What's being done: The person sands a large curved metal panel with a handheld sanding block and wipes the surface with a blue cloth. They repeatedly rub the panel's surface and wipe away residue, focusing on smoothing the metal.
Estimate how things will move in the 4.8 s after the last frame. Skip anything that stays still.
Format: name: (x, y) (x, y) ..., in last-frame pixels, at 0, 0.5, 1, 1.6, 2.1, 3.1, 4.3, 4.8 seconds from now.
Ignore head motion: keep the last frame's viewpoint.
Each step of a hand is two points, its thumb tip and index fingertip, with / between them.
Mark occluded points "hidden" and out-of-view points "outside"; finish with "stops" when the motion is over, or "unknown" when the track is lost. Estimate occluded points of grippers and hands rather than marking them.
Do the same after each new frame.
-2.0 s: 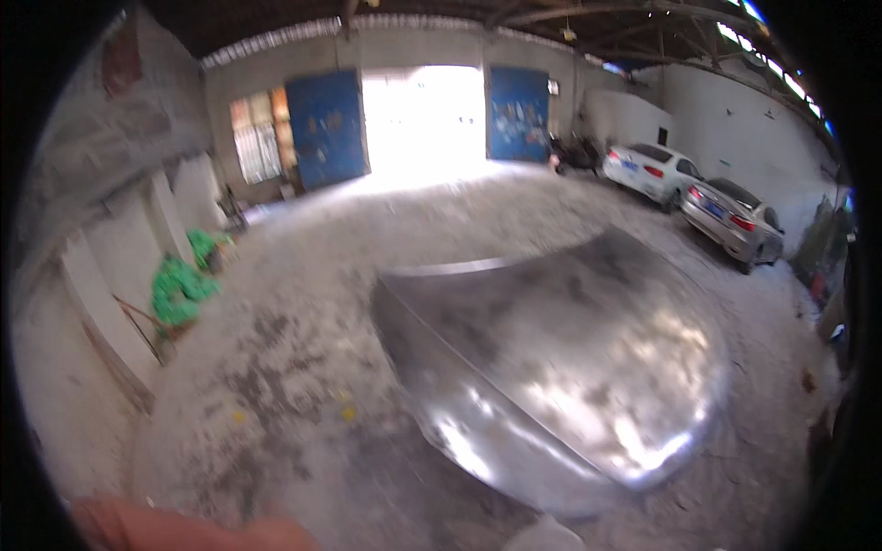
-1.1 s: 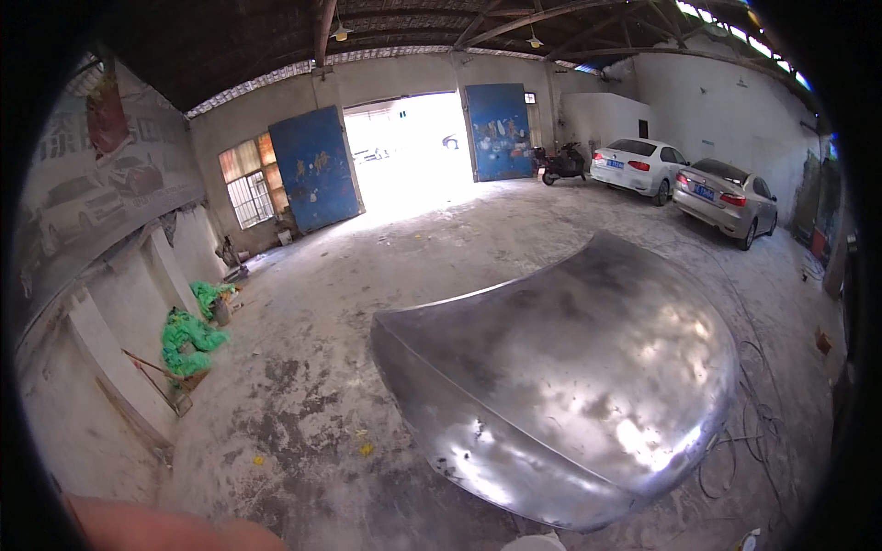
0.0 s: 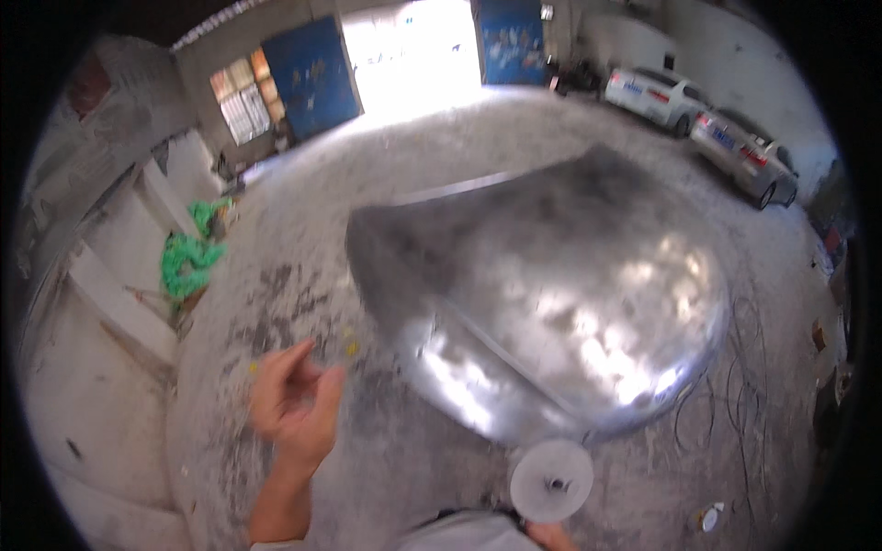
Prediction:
blue spray gun with grey paint cup: (549, 484) (580, 494) (543, 492) (500, 490) (519, 481) (520, 451) (444, 361) (437, 325)
left hand: (333, 372)/(303, 343) (405, 461)/(395, 453) (345, 321)/(337, 300) (241, 257)/(245, 224) (399, 314)/(400, 300) (366, 455)/(366, 477) (383, 247)/(360, 234) (372, 247)/(359, 237)
right hand: (524, 509)/(525, 499) (534, 508)/(531, 504) (492, 479)/(492, 476) (455, 466)/(460, 463) (478, 476)/(482, 472) (454, 464)/(454, 459) (384, 378)/(409, 382) (385, 354)/(400, 359)

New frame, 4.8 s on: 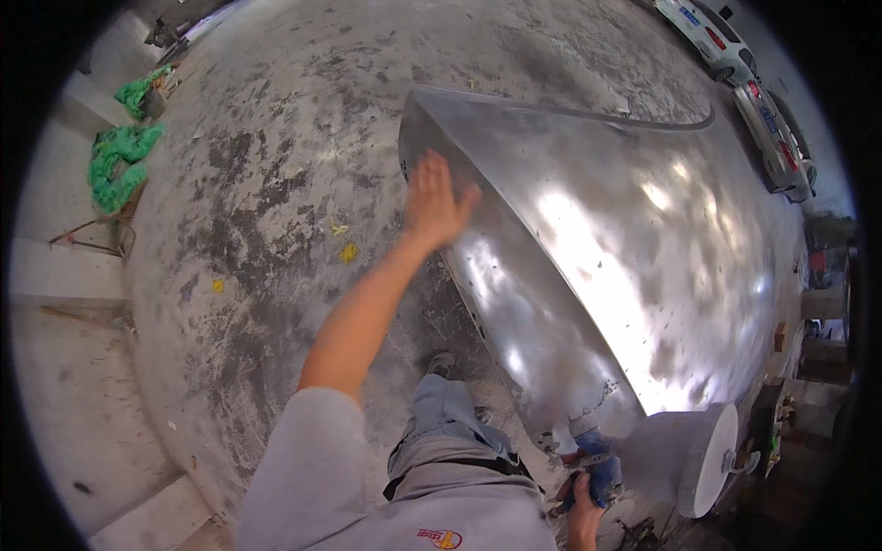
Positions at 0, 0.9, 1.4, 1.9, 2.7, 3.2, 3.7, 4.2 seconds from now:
blue spray gun with grey paint cup: (653, 460) (654, 449) (655, 473) (635, 488) (668, 462) (672, 443) (667, 448) (665, 475)
left hand: (476, 195)/(440, 163) (536, 230)/(487, 190) (430, 246)/(559, 247) (436, 382)/(429, 375) (490, 164)/(435, 140) (468, 143)/(424, 116) (482, 158)/(449, 125) (574, 368)/(582, 311)
right hand: (581, 472)/(581, 457) (578, 463)/(571, 455) (582, 479)/(578, 467) (569, 490)/(566, 485) (585, 460)/(586, 445) (580, 444)/(581, 431) (581, 444)/(583, 430) (587, 474)/(588, 453)

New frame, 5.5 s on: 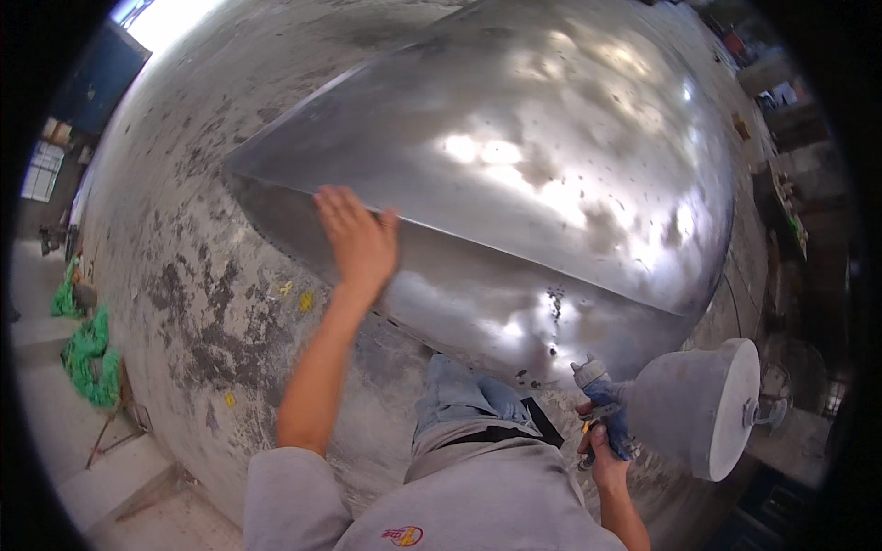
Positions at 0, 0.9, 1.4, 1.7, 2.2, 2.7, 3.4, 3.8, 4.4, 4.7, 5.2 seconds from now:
blue spray gun with grey paint cup: (667, 408) (704, 408) (709, 401) (704, 389) (701, 386) (702, 383) (699, 384) (699, 379) (710, 375) (704, 371) (695, 371)
left hand: (410, 217)/(356, 187) (601, 323)/(587, 274) (547, 312)/(535, 260) (433, 238)/(374, 202) (538, 269)/(477, 213) (529, 266)/(479, 205) (506, 314)/(483, 255) (498, 307)/(486, 254) (488, 254)/(423, 203) (468, 239)/(408, 192) (483, 246)/(447, 190)
right hand: (594, 427)/(594, 405) (663, 426)/(656, 415) (662, 422)/(652, 409) (651, 414)/(641, 397) (632, 408)/(624, 386) (631, 403)/(621, 383) (636, 398)/(613, 413) (633, 396)/(622, 374) (638, 398)/(626, 376) (628, 403)/(619, 383) (617, 404)/(608, 385)

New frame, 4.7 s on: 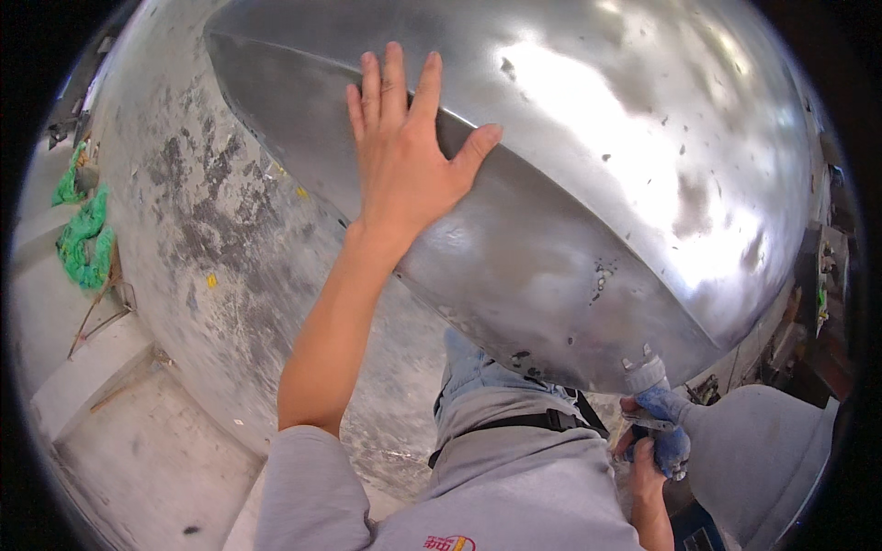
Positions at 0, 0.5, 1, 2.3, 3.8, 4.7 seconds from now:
blue spray gun with grey paint cup: (730, 449) (723, 446) (692, 458) (519, 508) (605, 466) (608, 482)
left hand: (511, 147)/(437, 59) (531, 165)/(498, 68) (535, 161)/(508, 48) (530, 167)/(517, 47) (513, 155)/(504, 36) (568, 294)/(620, 234)
right hand: (639, 447)/(634, 405) (627, 441)/(621, 402) (604, 450)/(594, 405) (437, 446)/(458, 398) (528, 434)/(532, 401) (537, 448)/(543, 420)

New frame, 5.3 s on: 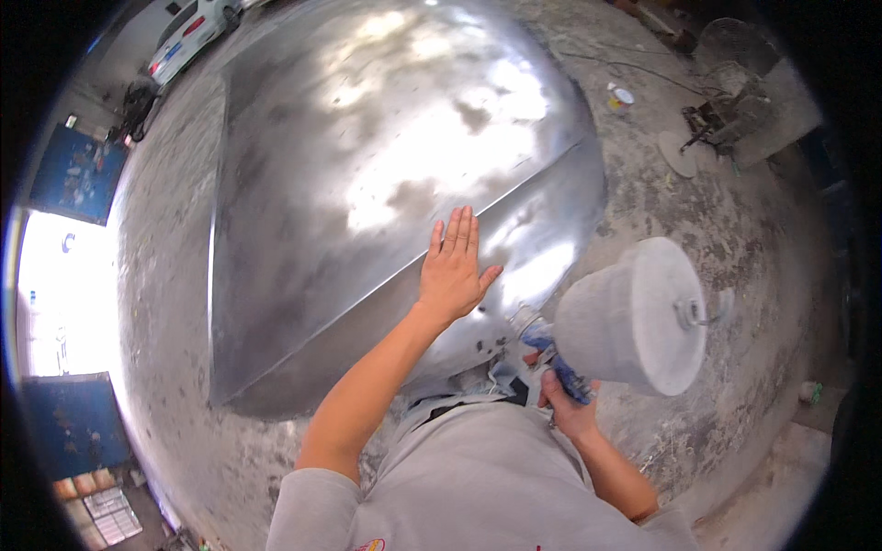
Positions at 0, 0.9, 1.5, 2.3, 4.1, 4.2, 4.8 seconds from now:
blue spray gun with grey paint cup: (617, 328) (667, 315) (640, 306) (614, 340) (604, 353) stops
left hand: (497, 268)/(469, 219) (466, 272)/(431, 231) (343, 336)/(321, 310) (406, 280)/(359, 237) (402, 283)/(352, 227) (404, 281)/(352, 226) (415, 272)/(350, 223)
right hand: (544, 371)/(540, 359) (613, 355)/(604, 344) (592, 356)/(583, 345) (524, 370)/(521, 365) (521, 369)/(513, 357) (521, 371)/(514, 359) (529, 365)/(514, 382)

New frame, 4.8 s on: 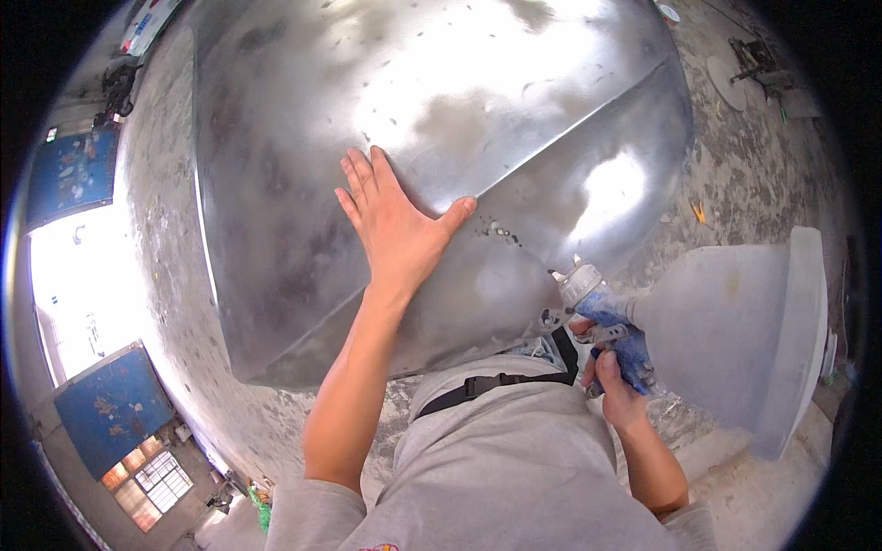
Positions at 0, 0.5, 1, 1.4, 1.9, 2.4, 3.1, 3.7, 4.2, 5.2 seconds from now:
blue spray gun with grey paint cup: (697, 336) (685, 328) (682, 324) (682, 321) (682, 320) (689, 315) (684, 301) (678, 310) (681, 289) (644, 289)
left hand: (461, 210)/(367, 152) (457, 205)/(363, 152) (453, 206)/(361, 152) (453, 205)/(362, 151) (461, 196)/(363, 148) (457, 205)/(363, 161) (459, 203)/(368, 155) (446, 208)/(385, 171) (392, 255)/(355, 221) (403, 256)/(338, 208)
right hand: (608, 346)/(585, 357) (591, 355)/(588, 337) (603, 350)/(596, 344) (604, 351)/(598, 323) (599, 354)/(595, 328) (602, 354)/(593, 327) (592, 346)/(590, 329) (602, 343)/(598, 324) (596, 342)/(592, 317) (556, 351)/(553, 330)

